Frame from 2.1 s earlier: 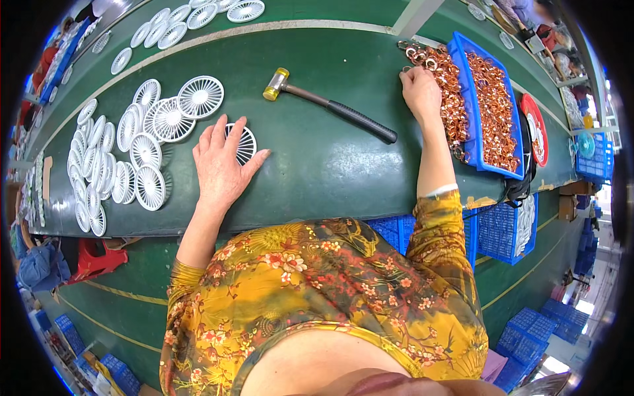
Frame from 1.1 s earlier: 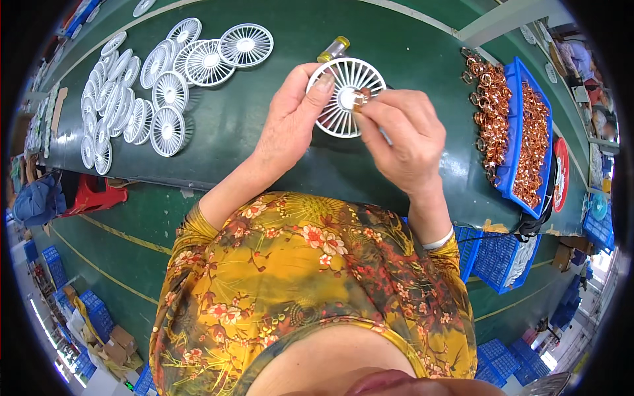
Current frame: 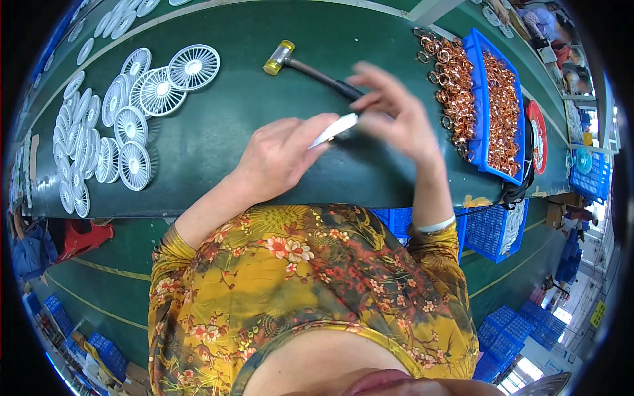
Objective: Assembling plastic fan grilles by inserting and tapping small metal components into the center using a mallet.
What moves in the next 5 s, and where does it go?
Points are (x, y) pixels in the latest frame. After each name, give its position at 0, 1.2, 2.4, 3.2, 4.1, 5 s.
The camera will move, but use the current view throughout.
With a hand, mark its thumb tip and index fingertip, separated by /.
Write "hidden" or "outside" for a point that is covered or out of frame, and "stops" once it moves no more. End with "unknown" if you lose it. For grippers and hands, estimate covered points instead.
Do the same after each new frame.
white plastic fan grille: (334, 130) (322, 140) stops
white plastic fan grille: (193, 67) (229, 77) (300, 125) (303, 115) (305, 119) (297, 100)
small copper ring: hidden (367, 79) (297, 116) (308, 113) (310, 119) (304, 104)
left hand: (319, 147)/(330, 116) (215, 81)/(215, 71) (292, 113)/(298, 89) (294, 108)/(297, 91) (293, 107)/(300, 94) (288, 116)/(279, 97)
right hand: (357, 119)/(357, 72) (366, 92)/(371, 86) (299, 136)/(296, 109) (309, 124)/(312, 102) (321, 134)/(320, 118) (304, 123)/(305, 109)

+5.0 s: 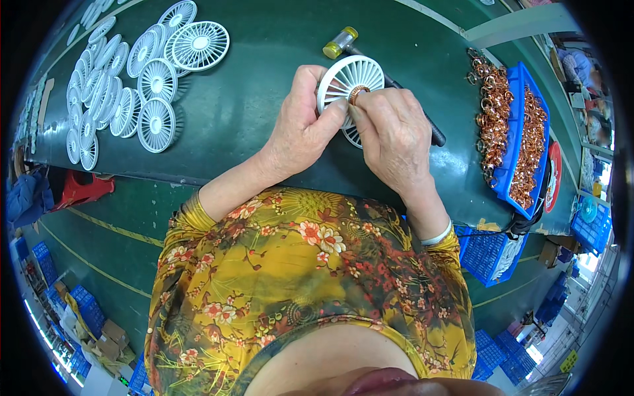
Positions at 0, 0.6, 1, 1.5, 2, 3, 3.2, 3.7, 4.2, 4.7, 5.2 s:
white plastic fan grille: (352, 89) (367, 131) (344, 83) (316, 92) stops
white plastic fan grille: (199, 46) (199, 46) (199, 46) (199, 46) (192, 54) (342, 80) (347, 87) (308, 75) (272, 71) stops
white plastic fan grille: hidden hidden hidden hidden hidden (184, 41) (184, 41) (184, 41) (184, 41) (190, 32) (268, 42)
small copper ring: hidden hidden hidden hidden (454, 84) (350, 85) (348, 88) hidden hidden hidden hidden
small copper ring: hidden hidden hidden hidden hidden hidden hidden hidden hidden (456, 95) (446, 81)
left hand: (339, 102)/(331, 80) (370, 140)/(372, 97) (328, 100)/(336, 72) (256, 55)/(234, 14) (209, 50)/(172, 24) (330, 91)/(321, 79) (332, 87)/(333, 58) (309, 84)/(302, 52) (251, 61)/(232, 28) (188, 48)/(177, 28) (254, 40)/(246, 15)
right hand: (354, 113)/(359, 100) (379, 135)/(374, 109) (391, 90)/(392, 68) (456, 78)/(461, 83) (451, 84)/(457, 88) (341, 101)/(349, 94) (349, 97)/(358, 74) (441, 78)/(454, 67) (465, 97)/(468, 103) (461, 93)/(466, 101) (445, 87)/(447, 87)

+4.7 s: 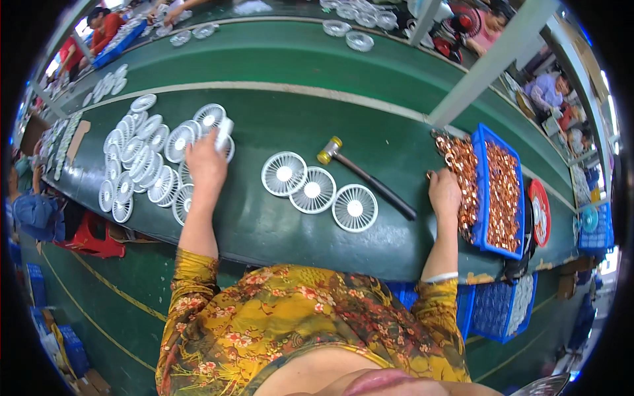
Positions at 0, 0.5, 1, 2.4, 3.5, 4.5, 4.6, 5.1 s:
white plastic fan grille: (224, 135) (283, 153) (340, 159) (360, 198) (399, 234) stops
white plastic fan grille: (188, 171) (188, 171) (188, 171) (188, 171) (188, 171) (188, 150) (195, 148) (323, 187)
small copper ring: (430, 174) (415, 165) (365, 187) (361, 197) hidden hidden hidden hidden
small copper ring: hidden hidden hidden hidden (431, 164) (372, 192) (366, 193) (330, 188)
left hand: (221, 147)/(214, 128) (273, 150)/(267, 130) (339, 178)/(349, 169) (353, 207)/(356, 173) (335, 185)/(339, 158) (195, 157)/(186, 155) (200, 154)/(194, 152) (308, 184)/(313, 175)
right hand: (433, 172)/(439, 177) (414, 170)/(417, 170) (357, 196)/(367, 191) (358, 205)/(363, 191) (429, 165)/(435, 168) (368, 200)/(375, 198) (363, 202)/(370, 200) (329, 201)/(333, 197)

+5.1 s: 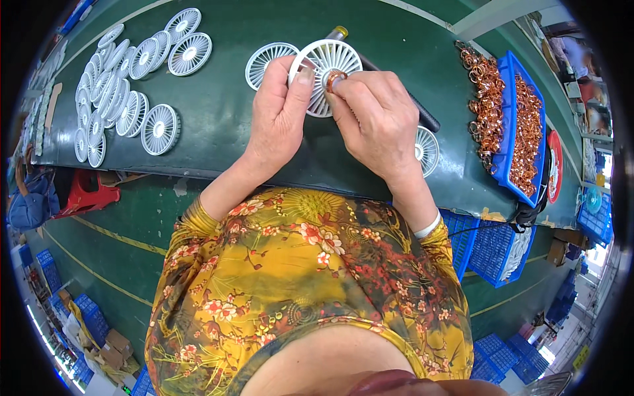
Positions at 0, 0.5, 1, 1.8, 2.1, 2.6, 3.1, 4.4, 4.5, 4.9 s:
white plastic fan grille: (326, 77) (335, 108) (338, 110) (346, 134) (352, 122) (348, 112) (352, 108) (340, 121) (338, 118) (342, 116)
small copper ring: (336, 80) (333, 104) (341, 114) (346, 130) (353, 129) (353, 114) (367, 111) (347, 122) (345, 121) (348, 116)
left hand: (305, 75)/(313, 65) (328, 104)/(331, 74) (333, 110)/(332, 81) (342, 124)/(347, 100) (347, 133)/(346, 95) (339, 99)/(344, 92) (336, 101)/(340, 87) (339, 115)/(345, 95) (335, 114)/(339, 93) (335, 106)/(344, 96)
right hand: (334, 98)/(340, 91) (336, 122)/(335, 96) (346, 116)/(341, 83) (347, 140)/(345, 121) (359, 130)/(359, 90) (357, 125)/(364, 111) (357, 124)/(372, 121) (340, 132)/(349, 108) (347, 131)/(355, 103) (355, 134)/(353, 115)

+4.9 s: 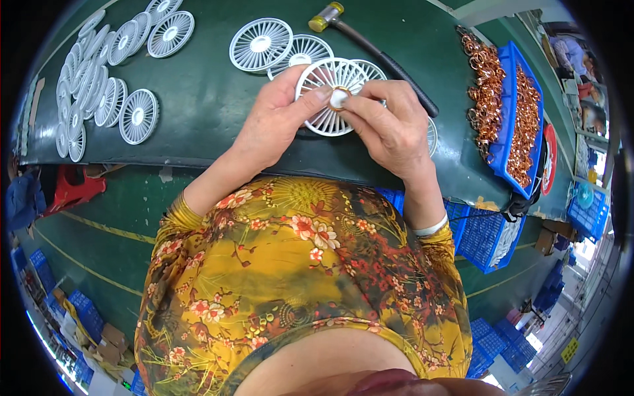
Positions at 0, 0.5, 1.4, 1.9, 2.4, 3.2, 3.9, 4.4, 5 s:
white plastic fan grille: (334, 97) (338, 94) (326, 111) (335, 101) (334, 95) (336, 100) (332, 109) (318, 115) (210, 70)
small copper ring: (340, 98) (346, 94) (334, 117) (341, 102) (350, 100) (350, 100) (338, 111) (323, 120) hidden
left hand: (325, 87)/(336, 76) (325, 88)/(332, 81) (326, 112)/(326, 77) (326, 89)/(336, 76) (320, 82)/(329, 73) (328, 101)/(331, 69) (322, 130)/(331, 82) (311, 115)/(310, 75) (206, 95)/(176, 71)
right hand: (347, 117)/(346, 97) (337, 105)/(351, 104) (341, 120)/(341, 90) (347, 119)/(350, 104) (342, 116)/(357, 111) (347, 115)/(356, 110) (338, 126)/(338, 104) (368, 123)/(370, 84) (474, 93)/(478, 98)

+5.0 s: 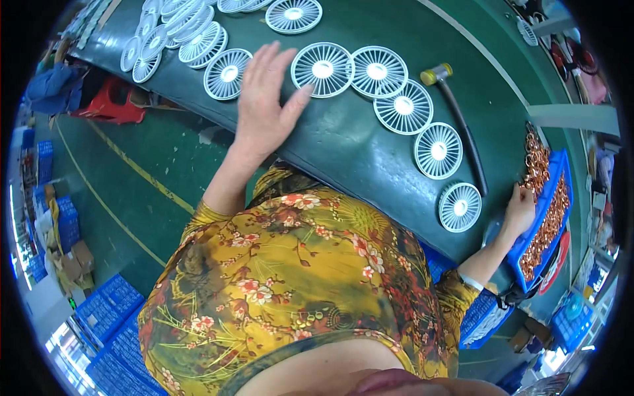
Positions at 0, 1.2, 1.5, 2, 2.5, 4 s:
white plastic fan grille: (229, 74) (427, 131) (419, 131) (419, 172) (415, 174) (411, 176)
small copper ring: hidden (428, 135) (418, 135) (417, 170) (411, 175) (402, 182)
left hand: (307, 89)/(291, 52) (411, 116)/(416, 102) (410, 126)/(411, 102) (421, 164)/(422, 147) (408, 168)/(414, 142) (394, 185)/(413, 149)
right hand: (518, 184)/(519, 190) (424, 152)/(430, 145) (416, 156)/(420, 143) (414, 183)/(423, 163) (407, 185)/(413, 161) (407, 182)/(416, 154)

